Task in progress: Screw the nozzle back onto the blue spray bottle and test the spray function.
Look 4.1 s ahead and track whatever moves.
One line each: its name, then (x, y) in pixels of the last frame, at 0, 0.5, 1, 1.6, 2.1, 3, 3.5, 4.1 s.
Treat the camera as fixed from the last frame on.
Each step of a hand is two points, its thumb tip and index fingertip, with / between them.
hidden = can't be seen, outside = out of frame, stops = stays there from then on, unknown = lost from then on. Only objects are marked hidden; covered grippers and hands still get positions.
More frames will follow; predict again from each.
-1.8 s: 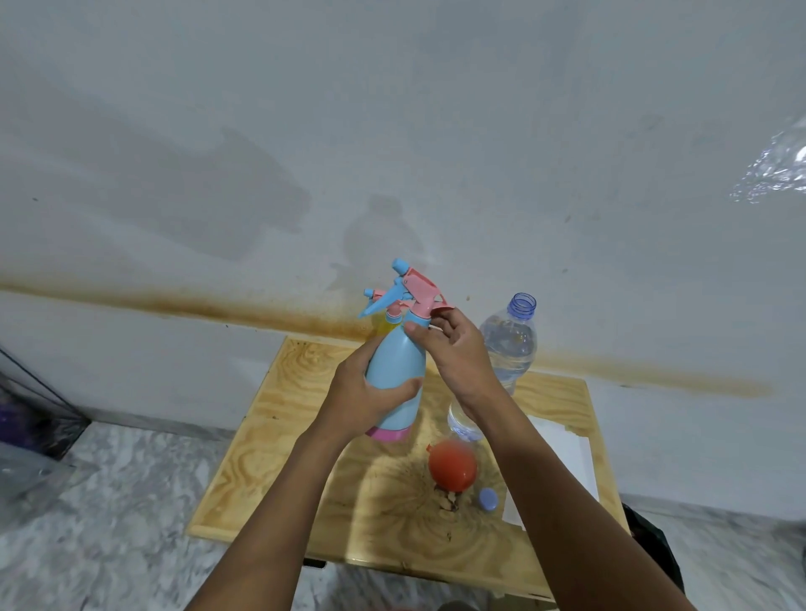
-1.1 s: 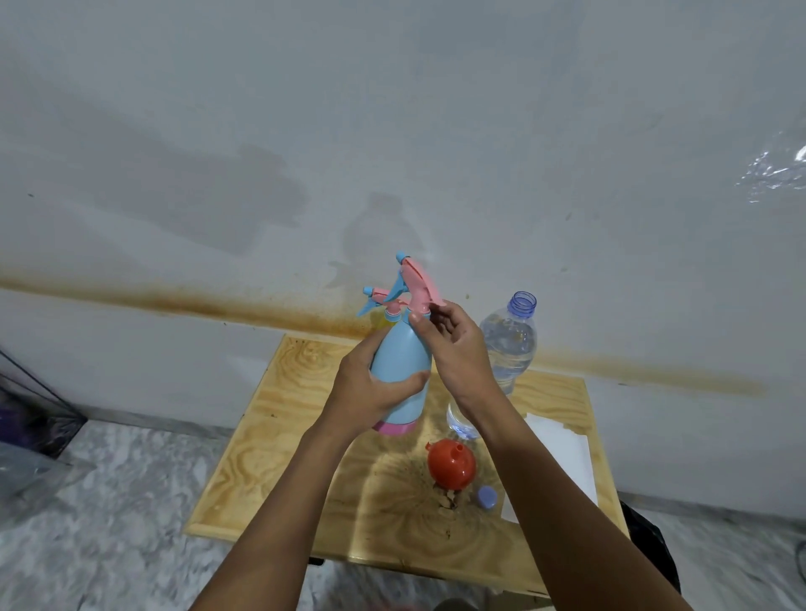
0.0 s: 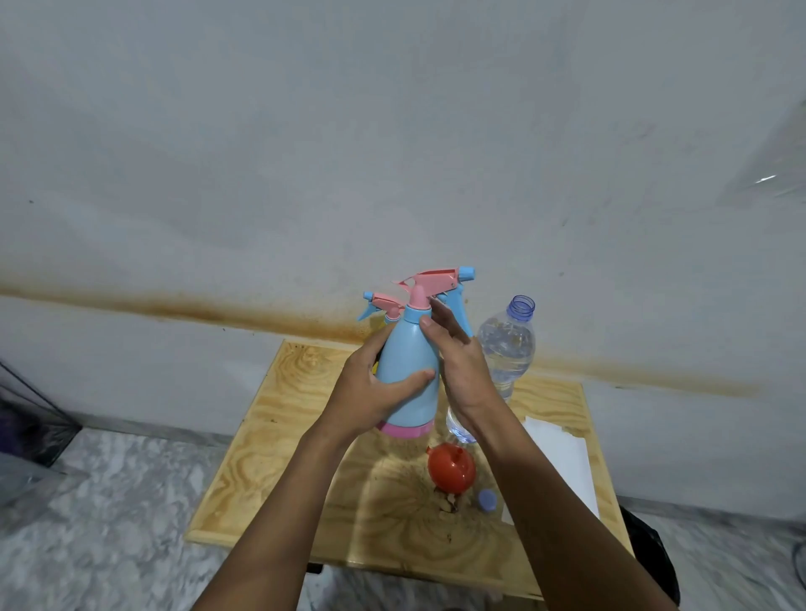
blue spray bottle: (409, 373) (412, 379) (408, 385) (423, 393) (446, 398) (429, 446) (421, 452) (414, 451)
pink and blue spray nozzle: (435, 283) (428, 293) (419, 296) (427, 307) (436, 306) (383, 373) (368, 386) (363, 386)
left hand: (430, 369)/(415, 323) (434, 375)/(420, 331) (434, 382)/(420, 333) (443, 389)/(432, 341) (453, 395)/(434, 359) (337, 435)/(301, 424) (339, 456)/(307, 450) (340, 455)/(307, 447)
right hand: (418, 320)/(416, 308) (418, 317)/(409, 314) (415, 318)/(407, 328) (420, 330)/(425, 348) (429, 332)/(428, 329) (369, 375)/(363, 384) (363, 398)/(350, 392) (357, 391)/(345, 392)

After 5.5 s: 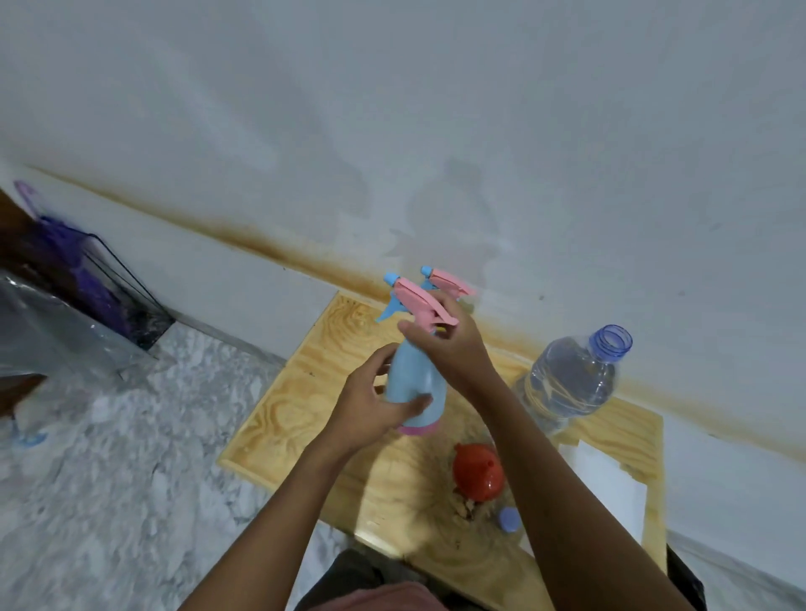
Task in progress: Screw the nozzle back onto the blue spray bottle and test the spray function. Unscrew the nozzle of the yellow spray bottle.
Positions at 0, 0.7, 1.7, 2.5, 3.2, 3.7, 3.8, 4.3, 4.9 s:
blue spray bottle: (417, 382) (370, 311) (383, 310) stops
pink and blue spray nozzle: (418, 301) (375, 263) (381, 269) stops
yellow spray bottle: (438, 328) (438, 328) (437, 322) (421, 337) (424, 439) (439, 449) (438, 447) (428, 429) (426, 421)
pink and blue spray nozzle with dip tube: (447, 283) (447, 283) (441, 279) (441, 270) (449, 329) (469, 337) (480, 329) (463, 311) (446, 301)
left hand: (430, 396)/(410, 347) (387, 324)/(375, 303) (396, 330)/(372, 297) (439, 346)/(424, 307) (442, 420)/(441, 382) (462, 429)/(457, 394) (462, 428)/(457, 392) (449, 410)/(438, 364) (452, 408)/(434, 354)
right hand: (403, 324)/(409, 304) (377, 301)/(387, 287) (431, 304)/(458, 298) (431, 300)/(448, 294) (439, 352)/(436, 342) (467, 356)/(480, 338) (478, 355)/(482, 337) (454, 341)/(462, 330) (430, 334)/(463, 317)

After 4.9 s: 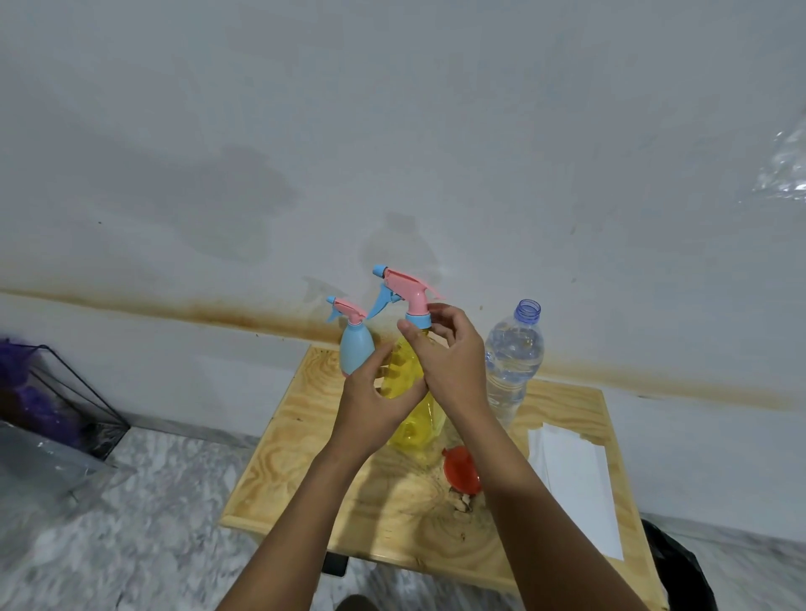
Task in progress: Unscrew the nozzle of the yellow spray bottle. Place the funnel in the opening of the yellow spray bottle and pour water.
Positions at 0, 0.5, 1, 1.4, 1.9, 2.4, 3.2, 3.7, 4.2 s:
yellow spray bottle: (411, 398) (401, 402) (383, 398) (380, 421) (377, 428) (378, 429) (385, 424) (396, 418) (400, 419)
pink and blue spray nozzle with dip tube: (407, 290) (427, 268) (460, 215) (440, 327) (416, 394) (419, 408) stops
left hand: (428, 378)/(406, 342) (419, 398)/(395, 366) (400, 409)/(383, 380) (398, 438)/(377, 405) (396, 450)/(375, 415) (396, 449)/(375, 416) (404, 443)/(382, 408) (410, 432)/(390, 408) (410, 432)/(389, 406)
right hand: (401, 319)/(421, 306) (427, 290)/(429, 278) (455, 243)/(457, 232) (445, 344)/(450, 342) (423, 404)/(418, 417) (421, 419)/(424, 423) (493, 380)/(537, 368) (484, 365)/(530, 331) (481, 405)/(527, 395)

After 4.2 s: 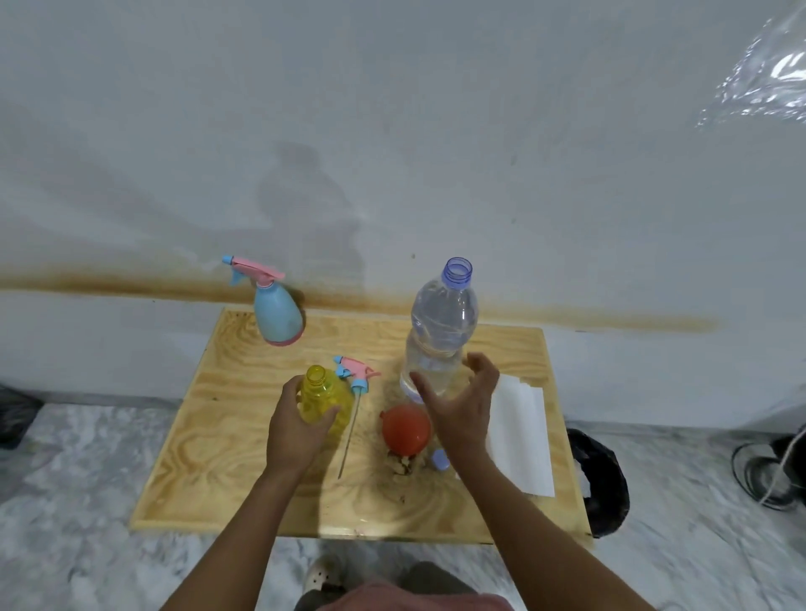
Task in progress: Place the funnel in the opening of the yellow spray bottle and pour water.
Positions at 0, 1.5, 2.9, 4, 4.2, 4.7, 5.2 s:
red plastic funnel: (405, 428) (313, 358) stops
large clear water bottle: (438, 331) (438, 331) (438, 331) (439, 357) (436, 365) (411, 395) (396, 463)
left hand: (339, 407)/(313, 380) (282, 345)/(285, 362) (325, 386)/(285, 336) (324, 391)/(286, 342) stops
right hand: (412, 376)/(464, 356) (333, 350)/(334, 339) (417, 350)/(491, 326) (417, 341)/(461, 306) (419, 348)/(459, 306) (405, 357)/(422, 308) (368, 401)/(365, 348)

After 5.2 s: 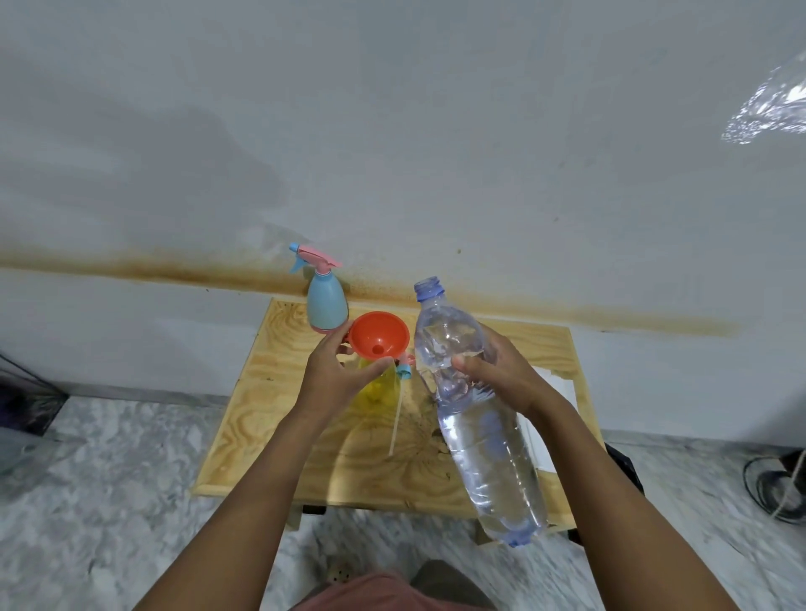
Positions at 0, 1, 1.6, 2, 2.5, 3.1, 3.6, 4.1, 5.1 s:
large clear water bottle: (475, 413) (475, 441) (480, 444) (483, 444) (484, 443) (487, 444) (488, 443) (488, 441) (466, 419)
right hand: (450, 357)/(441, 316) (432, 368)/(418, 365) (433, 364)/(421, 367) (435, 367)/(424, 373) (433, 364)/(421, 370) (435, 362)/(425, 369) (433, 362)/(428, 373) (432, 361)/(428, 373) (431, 362)/(420, 333)

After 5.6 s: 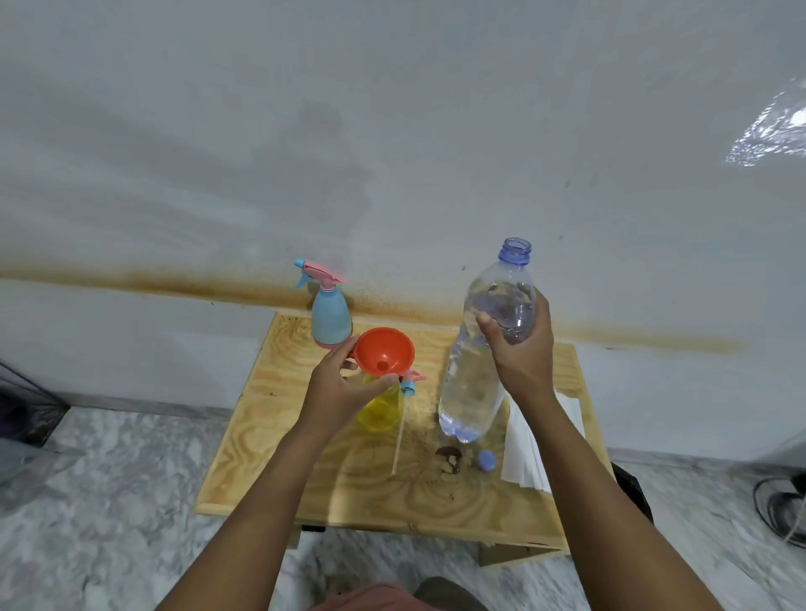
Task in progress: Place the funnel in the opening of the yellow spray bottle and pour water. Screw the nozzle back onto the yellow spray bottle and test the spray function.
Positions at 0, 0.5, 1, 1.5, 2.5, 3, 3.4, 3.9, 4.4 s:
pink and blue spray nozzle with dip tube: (411, 380) (411, 380) (411, 380) (411, 380) (411, 380) (411, 380) (411, 380) (411, 380) (396, 334)
red plastic funnel: (384, 353) (384, 353) (384, 352) (383, 354) (415, 363) (444, 410) (448, 420) (445, 416) (434, 430)
large clear water bottle: (486, 344) (487, 323) (488, 328) (490, 321) stops
left hand: (395, 374)/(363, 334) (395, 373)/(358, 332) (395, 375)/(357, 331) (397, 379)/(362, 333) (389, 384)/(379, 365) stops
right hand: (479, 311)/(513, 282) (472, 297)/(518, 284) (468, 312)/(521, 297) (403, 344)/(410, 351) (438, 359)/(439, 355) (457, 437)/(462, 437) (470, 437)/(467, 435) (449, 406)/(460, 399) (407, 377)/(416, 382)

